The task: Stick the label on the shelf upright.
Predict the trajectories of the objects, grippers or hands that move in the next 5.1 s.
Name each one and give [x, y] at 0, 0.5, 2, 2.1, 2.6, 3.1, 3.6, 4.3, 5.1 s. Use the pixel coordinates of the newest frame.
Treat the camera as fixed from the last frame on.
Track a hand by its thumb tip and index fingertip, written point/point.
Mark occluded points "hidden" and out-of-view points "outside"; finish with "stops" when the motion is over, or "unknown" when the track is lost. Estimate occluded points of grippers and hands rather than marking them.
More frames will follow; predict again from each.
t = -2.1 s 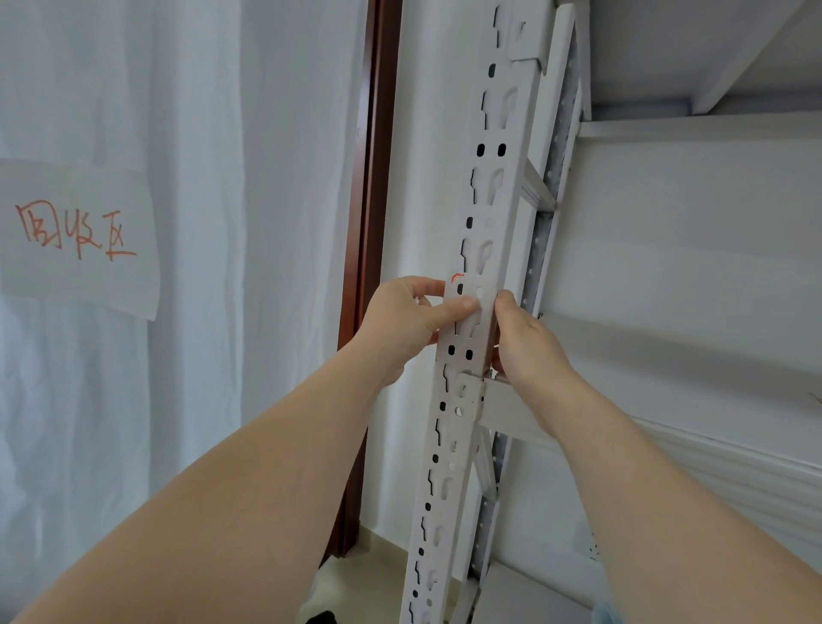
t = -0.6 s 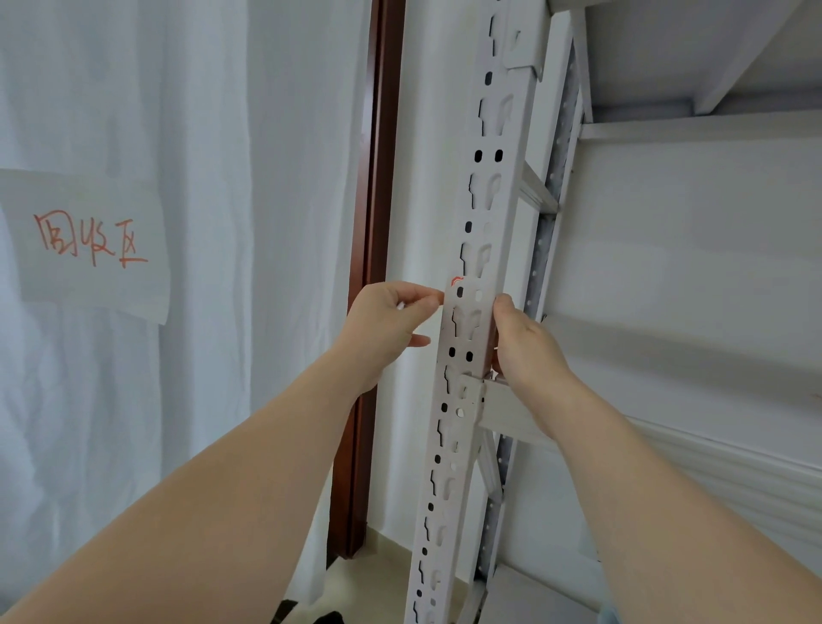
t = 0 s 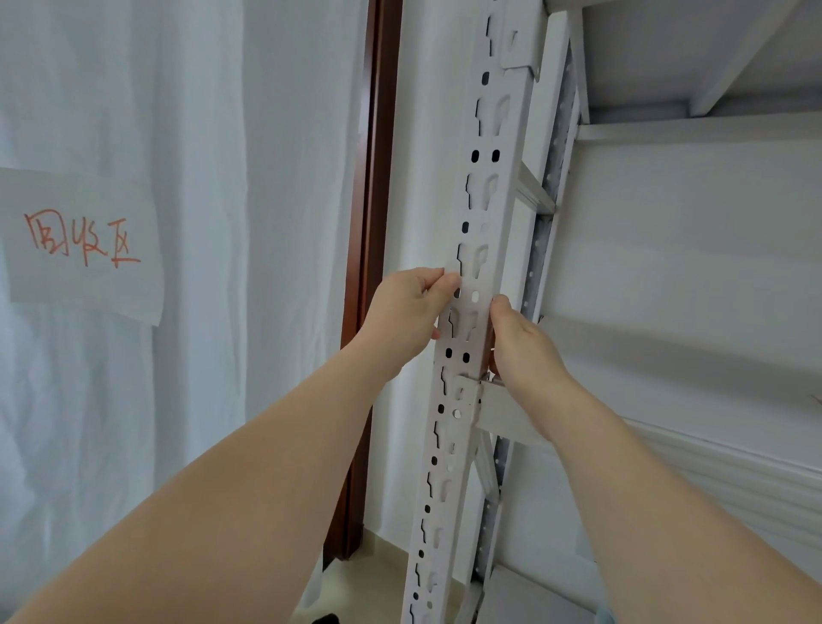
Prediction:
left hand: [451, 269]/[451, 304] [450, 266]/[438, 311] [458, 269]/[450, 297] [456, 269]/[430, 305] [459, 273]/[455, 293] [454, 276]/[458, 296] [456, 270]/[463, 294] [451, 278]/[474, 287] [455, 282]/[479, 286]

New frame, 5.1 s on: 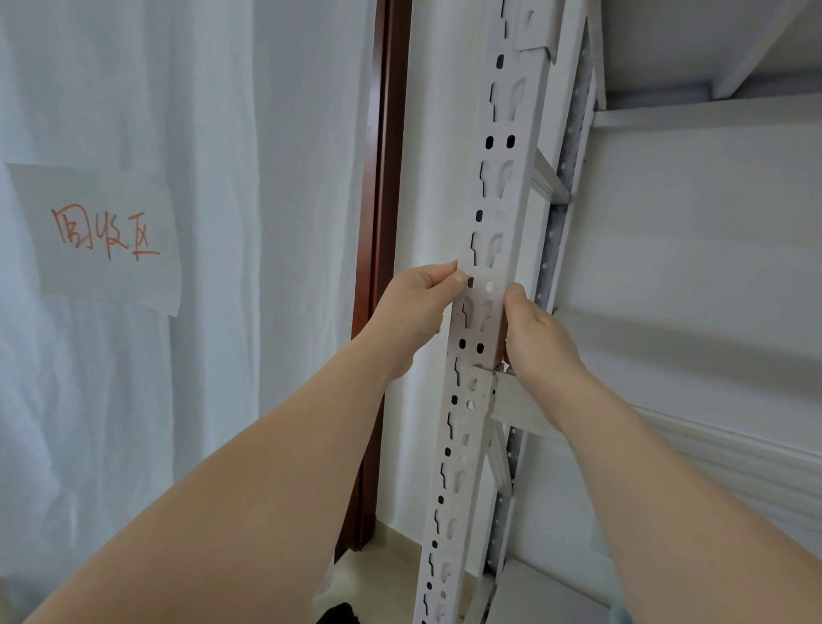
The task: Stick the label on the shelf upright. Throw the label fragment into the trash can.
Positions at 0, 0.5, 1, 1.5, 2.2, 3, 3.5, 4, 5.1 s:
small red-and-white label fragment: [460, 270] [461, 272] [460, 270] [460, 272] [464, 266] [456, 273] hidden hidden [504, 375]
left hand: [469, 272]/[493, 274] [462, 266]/[477, 297] [461, 267]/[480, 296] [466, 270]/[495, 275] [467, 264]/[490, 297] [457, 277]/[485, 269] [458, 253]/[451, 288] [439, 277]/[444, 299] [498, 356]/[477, 344]
right hand: [514, 284]/[495, 326] [512, 285]/[491, 328] [511, 283]/[486, 331] [513, 284]/[489, 328] [513, 285]/[484, 327] [512, 285]/[487, 329] [511, 285]/[481, 328] [514, 284]/[496, 329] [539, 360]/[527, 351]

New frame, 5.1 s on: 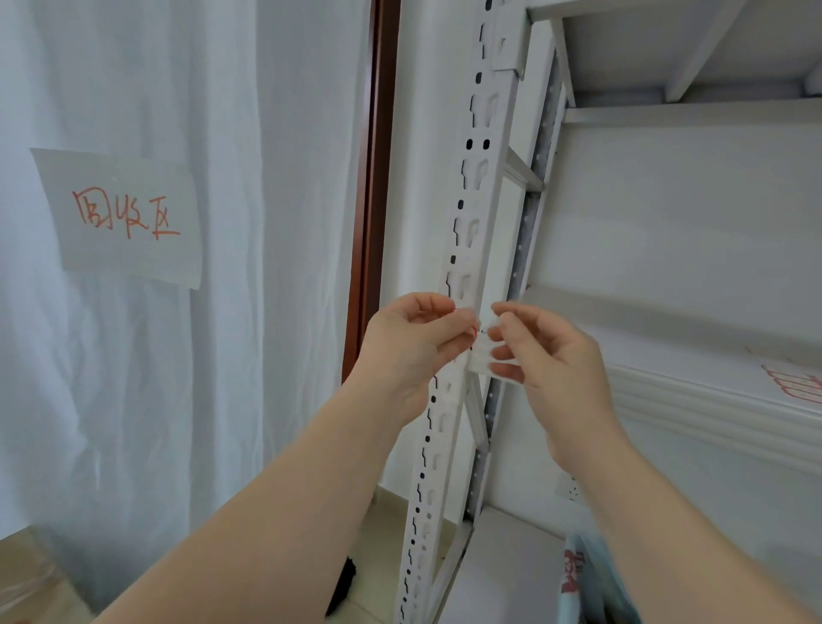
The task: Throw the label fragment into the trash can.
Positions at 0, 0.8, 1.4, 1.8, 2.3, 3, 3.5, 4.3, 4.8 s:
small red-and-white label fragment: [477, 327] [601, 383] [660, 392] [660, 426] [684, 499] [712, 621] outside outside hidden
left hand: [472, 313]/[457, 304] [586, 382]/[598, 370] [650, 391]/[660, 378] [656, 433]/[659, 424] [669, 498]/[673, 494] [708, 622]/outside outside [681, 617]/[685, 620] [668, 589]/[672, 590]
right hand: [503, 316]/[493, 309] [584, 387]/[598, 371] [656, 385]/[668, 385] [658, 416]/[661, 427] [691, 497]/[709, 504] [709, 593]/[710, 620] outside outside [706, 621]/[687, 586]

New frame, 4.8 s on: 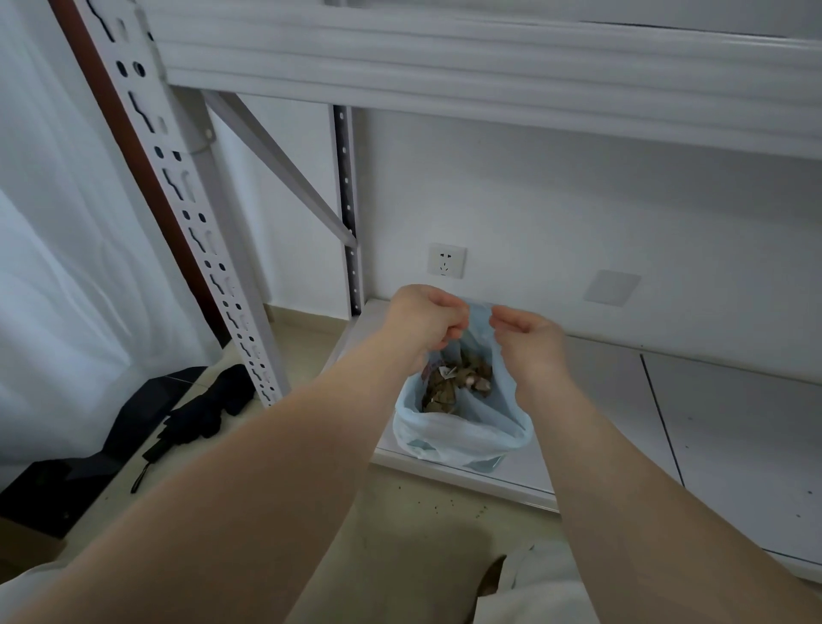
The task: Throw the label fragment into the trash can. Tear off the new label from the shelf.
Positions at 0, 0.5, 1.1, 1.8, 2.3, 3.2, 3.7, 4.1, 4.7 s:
sheet of red-bordered labels: outside outside outside outside outside [725, 3] [638, 41] [646, 17] outside
left hand: [463, 313]/[467, 312] [443, 259]/[451, 255] outside [600, 18]/outside [673, 38]/[646, 18] [650, 16]/[661, 15] outside outside outside
right hand: [502, 333]/[494, 310] [471, 287]/[465, 259] outside [660, 47]/outside [681, 59]/outside outside [665, 35]/outside outside outside

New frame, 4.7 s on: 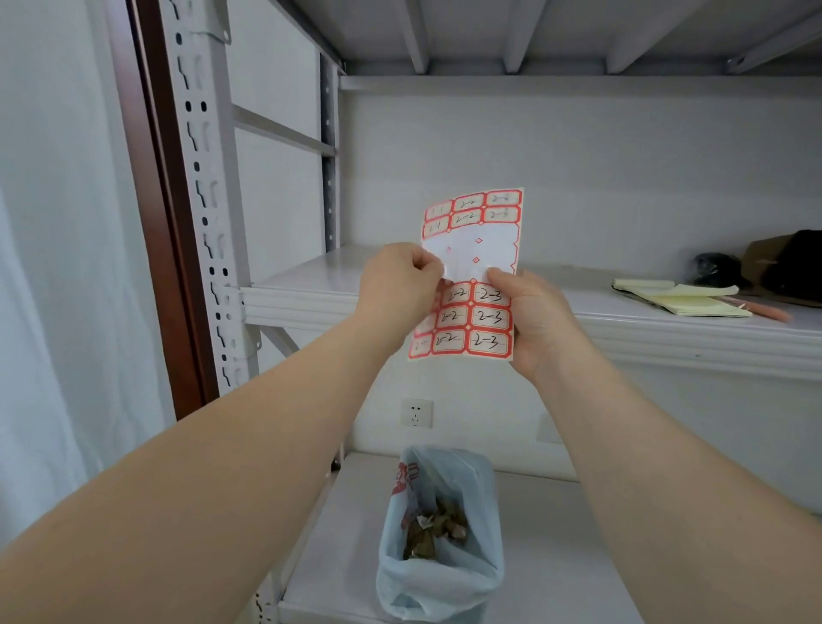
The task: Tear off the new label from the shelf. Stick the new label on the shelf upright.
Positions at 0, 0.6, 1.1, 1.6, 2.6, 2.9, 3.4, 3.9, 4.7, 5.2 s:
sheet of red-bordered labels: [469, 273] [444, 292] [465, 295] stops
red-bordered label marked 2-2: [444, 278] [406, 255] [332, 231] [229, 223] [206, 227] [211, 222] [210, 222] [211, 221] [212, 220] [219, 223]
left hand: [428, 267]/[441, 282] [383, 255]/[392, 260] [329, 229]/[339, 240] [202, 231]/[209, 231] [186, 221]/[192, 225] [188, 215]/[193, 220] [193, 216]/[196, 219] [192, 214]/[199, 220] [194, 209]/[187, 222] [207, 201]/[212, 240]
right hand: [482, 281]/[477, 277] [471, 285]/[476, 271] [331, 224]/[337, 241] [244, 226]/[240, 223] [221, 219]/[218, 226] [230, 214]/[232, 221] [230, 212]/[230, 219] [233, 212]/[231, 217] [225, 210]/[241, 223] [209, 197]/[231, 223]

